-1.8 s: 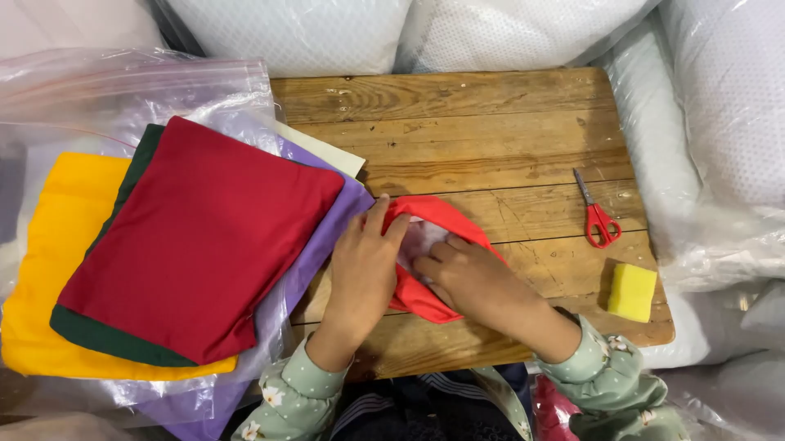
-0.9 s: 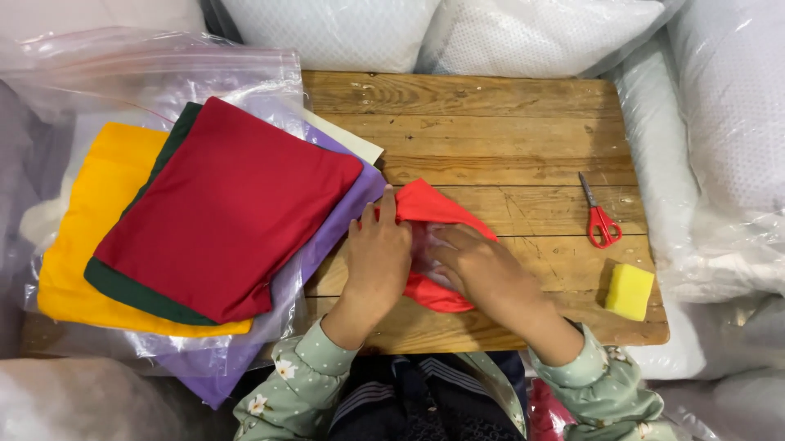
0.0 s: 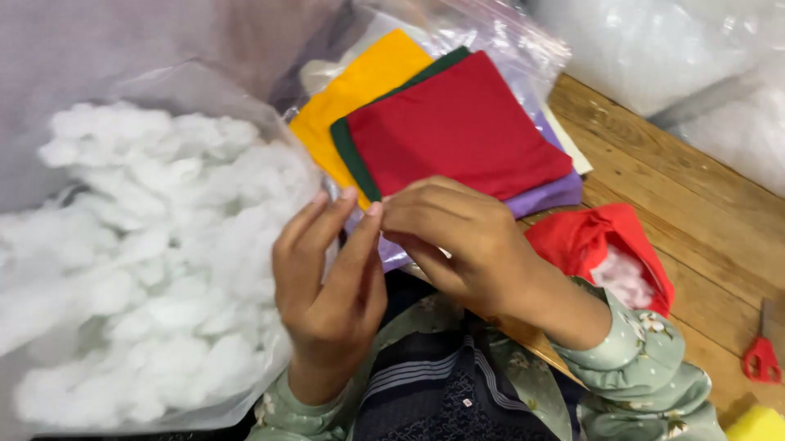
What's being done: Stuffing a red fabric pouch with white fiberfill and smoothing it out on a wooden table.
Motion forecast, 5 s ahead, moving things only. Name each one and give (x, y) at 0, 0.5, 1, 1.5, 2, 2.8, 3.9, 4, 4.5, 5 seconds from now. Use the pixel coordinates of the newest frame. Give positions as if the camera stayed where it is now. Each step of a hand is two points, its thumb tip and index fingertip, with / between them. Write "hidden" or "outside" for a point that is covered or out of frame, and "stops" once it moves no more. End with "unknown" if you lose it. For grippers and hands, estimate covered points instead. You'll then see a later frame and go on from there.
bright red fabric pouch: (604, 260) (604, 260) (604, 260) (604, 260) (604, 260) (604, 260) (671, 213) (677, 212) (661, 223) (650, 219)
clump of white fiberfill: hidden (269, 220) (298, 164) (415, 144) (656, 236) (611, 255) (637, 236) (644, 235) (613, 229) (617, 232)
left hand: (362, 238)/(374, 208) (291, 275)/(226, 218) (218, 229)/(144, 174) (197, 162)/(205, 167) (586, 263)/(593, 259) (625, 240)/(636, 238) (638, 232)/(623, 227) (640, 234)/(624, 232) (597, 248)/(619, 222) (602, 210)/(612, 205)
right hand: (394, 235)/(380, 224) (301, 252)/(262, 241) (307, 160)/(278, 143) (417, 144)/(423, 113) (655, 240)/(676, 213) (616, 273)/(616, 248) (618, 246)/(657, 227) (622, 246)/(701, 208) (616, 242)/(620, 226) (647, 259)/(631, 251)

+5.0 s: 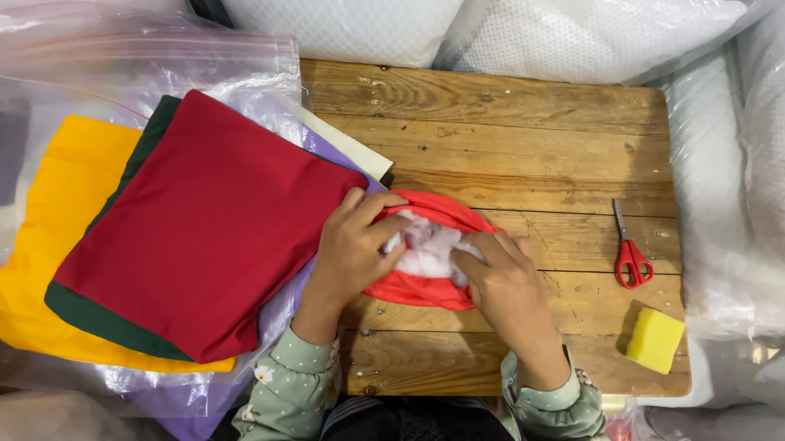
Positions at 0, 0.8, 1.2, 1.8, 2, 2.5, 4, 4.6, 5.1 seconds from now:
bright red fabric pouch: (432, 250) (441, 255) (446, 250) (444, 263) (439, 265) (450, 261) (429, 263) (446, 256) (460, 255)
clump of white fiberfill: (429, 249) (426, 264) (429, 257) (433, 266) (426, 270) (434, 274) (437, 271) (451, 256) (440, 253)
left hand: (402, 233)/(407, 225) (412, 251)/(408, 247) (420, 282)/(430, 237) (413, 260)/(413, 239) (392, 244)/(399, 236) (426, 281)/(422, 282) (423, 275)/(423, 254) (433, 245)/(438, 238) (422, 267)/(415, 236)
right hand: (472, 261)/(454, 258) (450, 281)/(442, 263) (449, 268)/(444, 234) (450, 261)/(450, 243) (443, 292)/(427, 276) (429, 284)/(422, 268) (438, 288)/(433, 275) (458, 280)/(463, 249) (465, 276)/(455, 257)

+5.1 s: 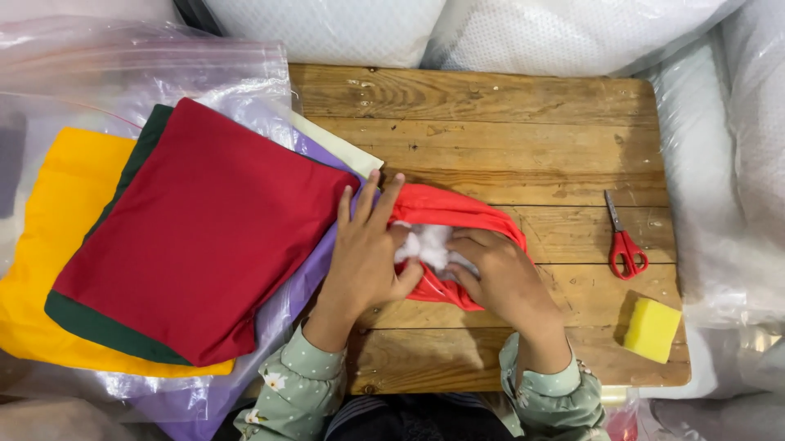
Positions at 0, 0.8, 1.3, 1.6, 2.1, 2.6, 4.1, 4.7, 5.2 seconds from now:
bright red fabric pouch: (446, 246) (439, 238) (461, 248) (494, 268) (447, 283) (447, 270) (441, 268) stops
clump of white fiberfill: (432, 249) (439, 242) (456, 244) (472, 263) (458, 296) (447, 265) (420, 346) stops
left hand: (414, 262)/(406, 233) (440, 262)/(430, 248) (475, 308)/(424, 257) (480, 324)/(435, 275) (446, 306)/(444, 296) (414, 256)/(422, 232) (253, 387)/(235, 363) outside outside
right hand: (458, 270)/(447, 252) (452, 272)/(444, 251) (468, 293)/(469, 268) (508, 294)/(484, 248) (488, 322)/(473, 290) (487, 318)/(471, 270) outside outside outside

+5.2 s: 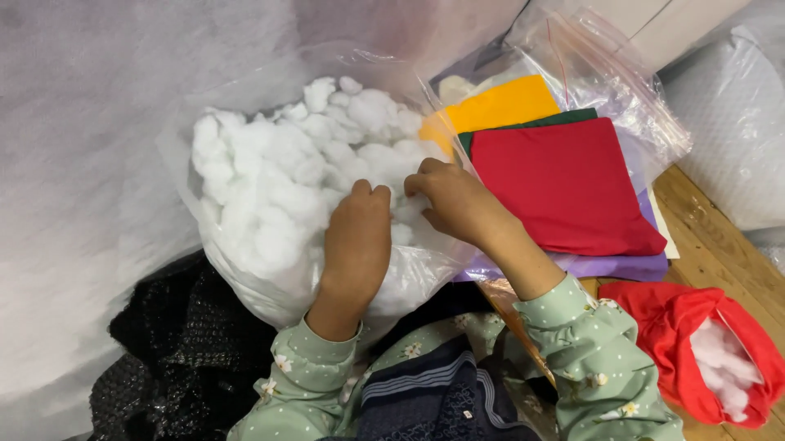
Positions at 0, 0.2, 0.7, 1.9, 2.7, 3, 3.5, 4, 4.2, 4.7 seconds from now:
clump of white fiberfill: (402, 184) (411, 181) (502, 209) outside (772, 366) (766, 361) (758, 349) outside (767, 361) (764, 359)
left hand: (384, 212)/(378, 216) (390, 201)/(372, 170) (450, 240)/(429, 133) (777, 389)/outside (730, 339)/(759, 343) (719, 337)/(758, 338) (717, 330)/(752, 335) (752, 405)/outside (710, 362)/(764, 352) (712, 342)/(736, 333)
right hand: (431, 212)/(412, 198) (434, 198)/(417, 175) (513, 213)/(520, 210) outside (779, 403)/outside (782, 398)/outside (756, 357)/(766, 346) outside (732, 353)/outside outside

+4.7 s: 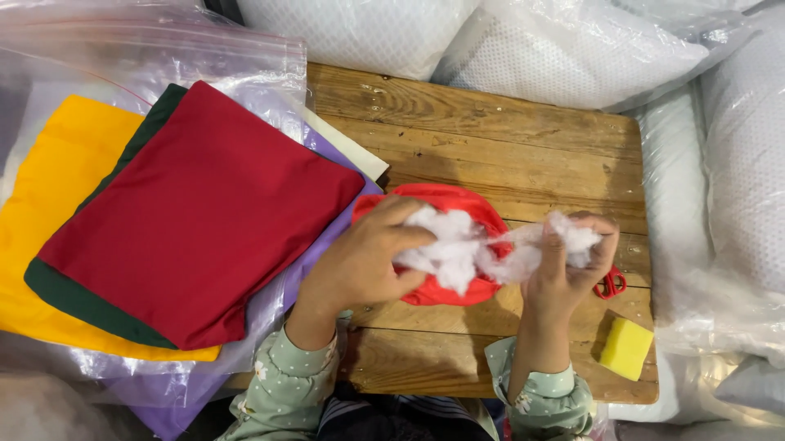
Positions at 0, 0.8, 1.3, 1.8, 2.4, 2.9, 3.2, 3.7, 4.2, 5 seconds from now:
bright red fabric pouch: (434, 245) (425, 239) (434, 246) (426, 235) (435, 236) (424, 226) (430, 226) (426, 229) (434, 233) (431, 237)
clump of white fiberfill: (472, 249) (437, 239) (450, 256) (432, 251) (451, 259) (439, 240) (444, 222) (437, 222) (425, 239) (425, 230)
left hand: (426, 272)/(435, 249) (416, 257)/(422, 220) (422, 249)/(428, 237) (407, 261)/(421, 224) (426, 272)/(444, 233) (425, 259)/(434, 222) (408, 232)/(407, 214) (390, 235)/(387, 212) (413, 259)/(396, 242) (386, 235)/(385, 216)
right hand: (552, 223)/(572, 233) (438, 256)/(435, 215) (468, 271)/(462, 236) (443, 262)/(428, 228) (475, 278)/(448, 228) (454, 235)/(444, 241) (499, 218)/(489, 216) (459, 249)/(451, 232) (443, 255)/(440, 238) (445, 262)/(452, 255)

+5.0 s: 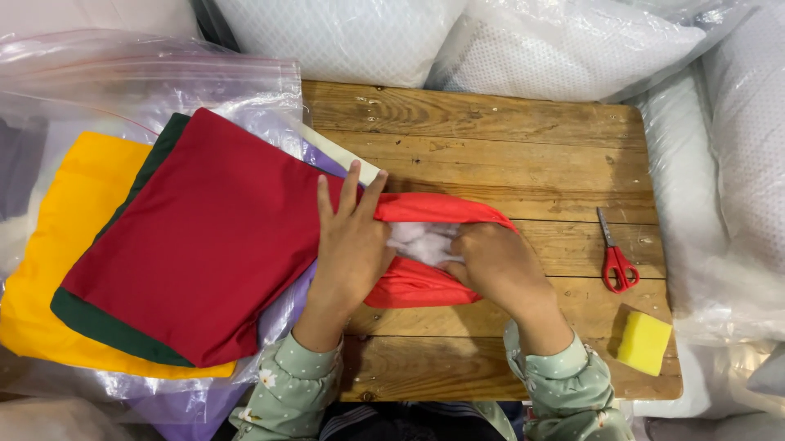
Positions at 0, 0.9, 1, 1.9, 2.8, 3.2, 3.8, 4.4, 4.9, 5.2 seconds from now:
bright red fabric pouch: (434, 249) (442, 266) (437, 267) (451, 268) (435, 290) (442, 310) (455, 308) (448, 309) (437, 298) (446, 308)
clump of white fiberfill: (427, 243) (433, 259) (431, 259) (435, 262) (427, 278) (444, 305) (453, 307) (438, 309) (441, 306) (438, 320)
left hand: (389, 250)/(387, 231) (399, 250)/(397, 239) (386, 244)/(382, 240) (402, 226)/(401, 230) (399, 248)/(399, 252) (424, 308)/(426, 267) (408, 318)/(437, 269) (403, 319)/(418, 266) (408, 287)/(429, 267) (398, 310)/(420, 283)
right hand: (450, 272)/(457, 264) (466, 287)/(454, 254) (463, 282)/(456, 249) (466, 296)/(445, 261) (436, 311)/(424, 308) (470, 313)/(462, 289) (476, 333)/(471, 313) (458, 339)/(445, 319) (453, 332)/(446, 284) (460, 344)/(449, 307)

